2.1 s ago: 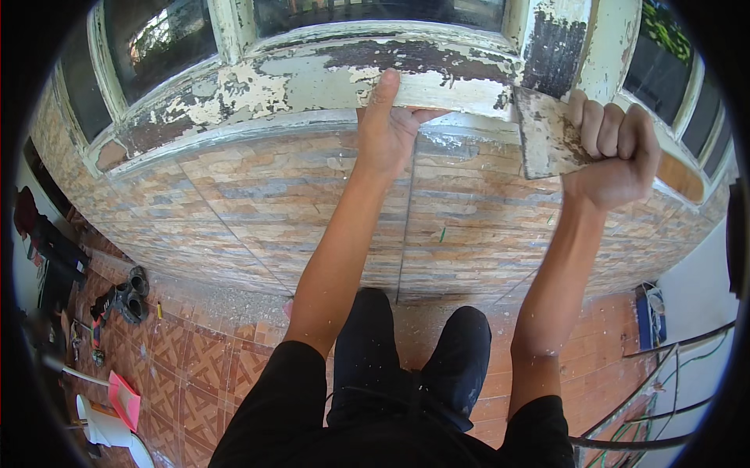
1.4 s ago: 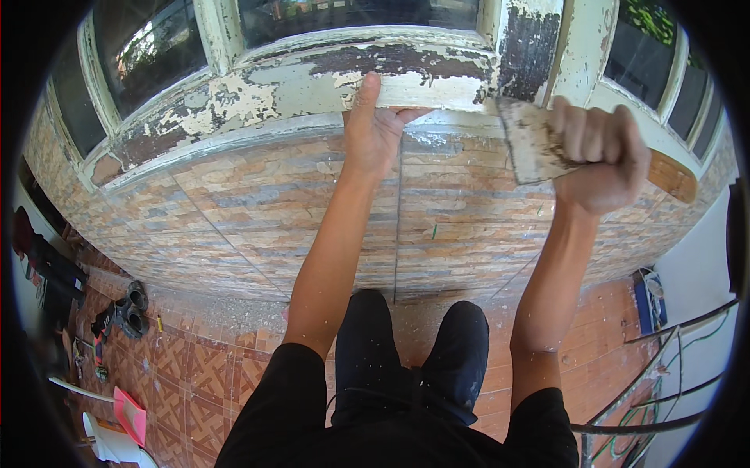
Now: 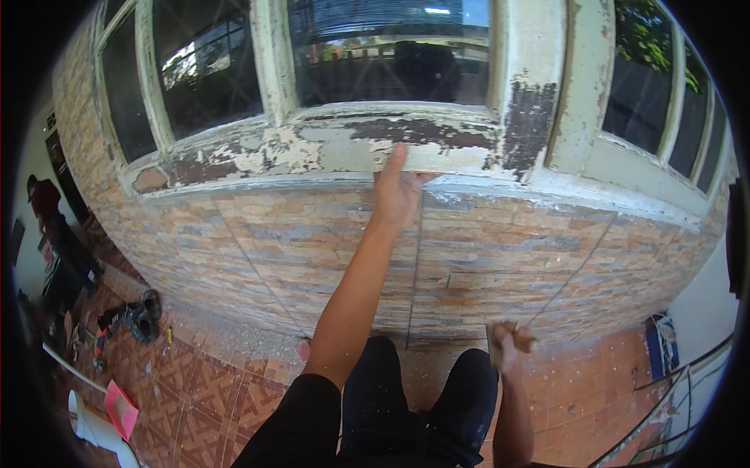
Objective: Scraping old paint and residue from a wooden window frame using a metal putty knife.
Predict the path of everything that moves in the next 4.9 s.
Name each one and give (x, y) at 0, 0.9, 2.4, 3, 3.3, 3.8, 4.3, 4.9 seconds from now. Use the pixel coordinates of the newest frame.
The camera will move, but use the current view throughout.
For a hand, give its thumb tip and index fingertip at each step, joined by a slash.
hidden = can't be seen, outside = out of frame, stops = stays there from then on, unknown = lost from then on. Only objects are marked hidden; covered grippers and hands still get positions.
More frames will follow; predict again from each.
metal putty knife with wooden handle: (506, 337) (467, 415) (470, 368) (538, 259) (547, 236) (519, 245) (515, 217) (517, 204)
left hand: (391, 143)/(410, 126) (371, 157)/(394, 134) (360, 159)/(379, 138) (281, 196)/(344, 189) (265, 204)/(326, 218) (264, 212)/(318, 219) (260, 231)/(321, 219) (257, 231)/(317, 223)
right hand: (496, 328)/(498, 341) (462, 416)/(464, 405) (469, 382)/(469, 368) (544, 260)/(533, 295) (551, 235)/(548, 275) (527, 237)/(504, 281) (521, 209)/(491, 258) (517, 209)/(494, 252)

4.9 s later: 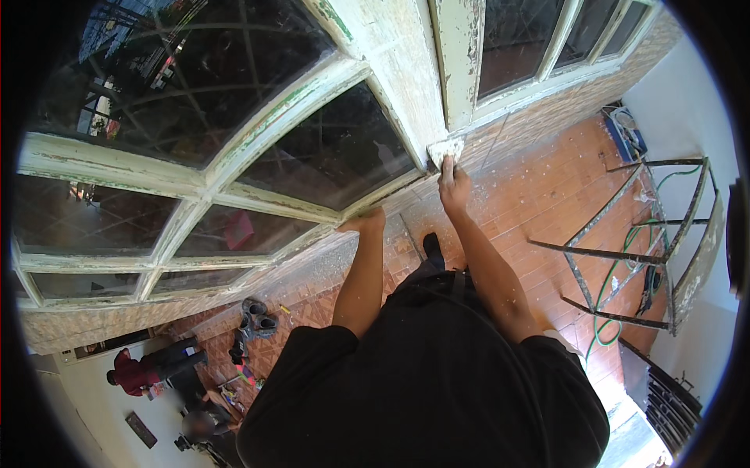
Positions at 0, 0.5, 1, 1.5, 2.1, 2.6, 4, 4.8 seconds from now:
metal putty knife with wooden handle: (446, 157) (451, 173) (461, 178) (450, 164) (453, 163) (453, 165) (454, 161) (452, 173)
right hand: (447, 167)/(444, 184) (451, 174)/(451, 190) (460, 178)/(455, 184) (453, 163)/(445, 176) (453, 164)/(445, 173) (455, 170)/(450, 181) stops

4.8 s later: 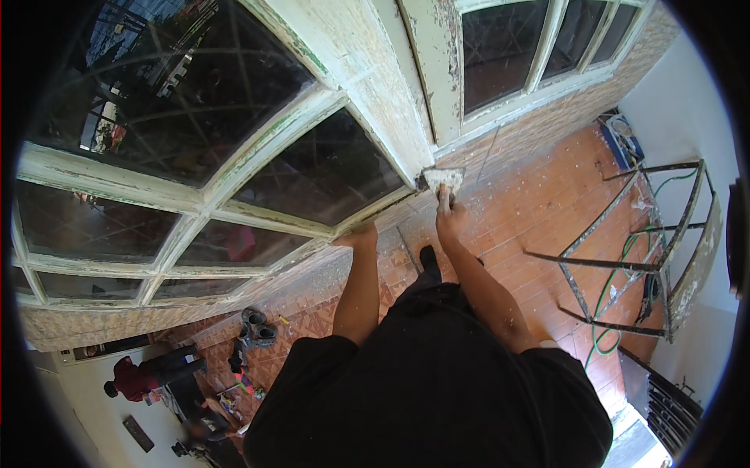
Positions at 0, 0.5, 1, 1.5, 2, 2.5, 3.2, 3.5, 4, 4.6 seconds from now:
right hand: (444, 186)/(444, 197) (440, 177)/(435, 192) (439, 187)/(442, 201) (447, 185)/(444, 202) (448, 187)/(438, 209) (443, 195)/(431, 217) (447, 191)/(435, 210) (447, 190)/(440, 206) stops

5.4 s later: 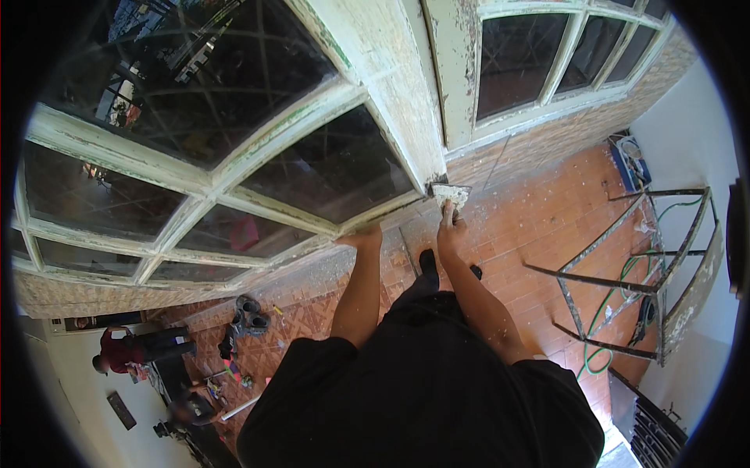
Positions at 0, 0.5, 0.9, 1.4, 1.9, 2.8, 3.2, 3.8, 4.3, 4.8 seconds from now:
metal putty knife with wooden handle: (450, 200) (451, 199) (442, 189) (437, 190) (443, 189) (443, 202) (433, 190) (431, 195) (433, 193) (436, 184)

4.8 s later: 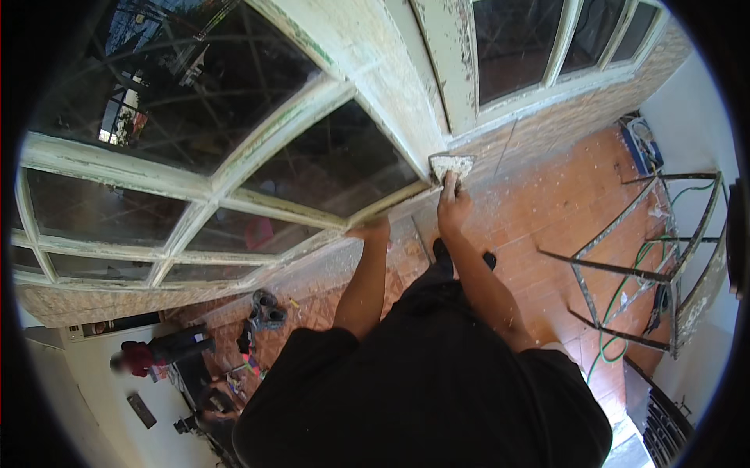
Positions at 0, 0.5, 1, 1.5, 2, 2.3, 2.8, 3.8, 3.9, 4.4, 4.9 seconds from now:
metal putty knife with wooden handle: (451, 172) (455, 181) (447, 183) (441, 189) (452, 180) (462, 208) (475, 187) (470, 186) (472, 194) (469, 183) (467, 189)
right hand: (452, 180)/(453, 189) (454, 189)/(442, 205) (449, 188)/(428, 210) (445, 187)/(427, 208) (456, 181)/(440, 198) (459, 210)/(461, 222) (474, 186)/(474, 195) (469, 193)/(462, 204) (471, 198)/(464, 207) (470, 188)/(463, 196) (466, 193)/(463, 201)

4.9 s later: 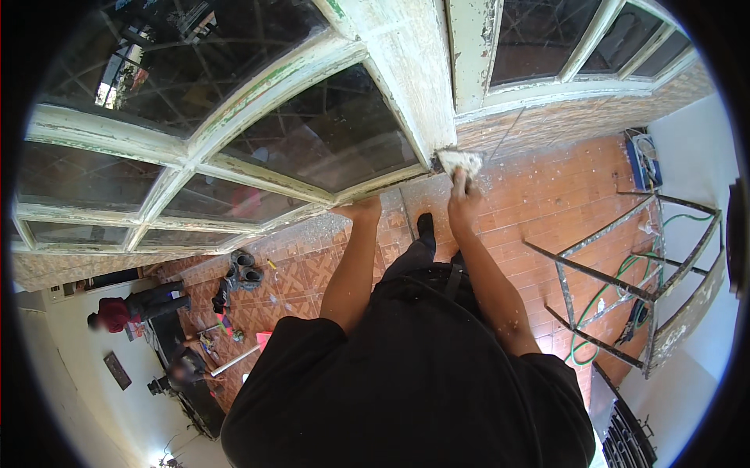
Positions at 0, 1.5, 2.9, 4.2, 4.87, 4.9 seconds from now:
metal putty knife with wooden handle: (459, 167) (455, 171) (453, 177) (441, 171) (428, 172) (432, 175)
right hand: (458, 172)/(454, 179) (452, 173)/(449, 177) (447, 183)/(432, 199) (448, 168)/(429, 184) (432, 181)/(416, 204) (433, 180)/(416, 201)

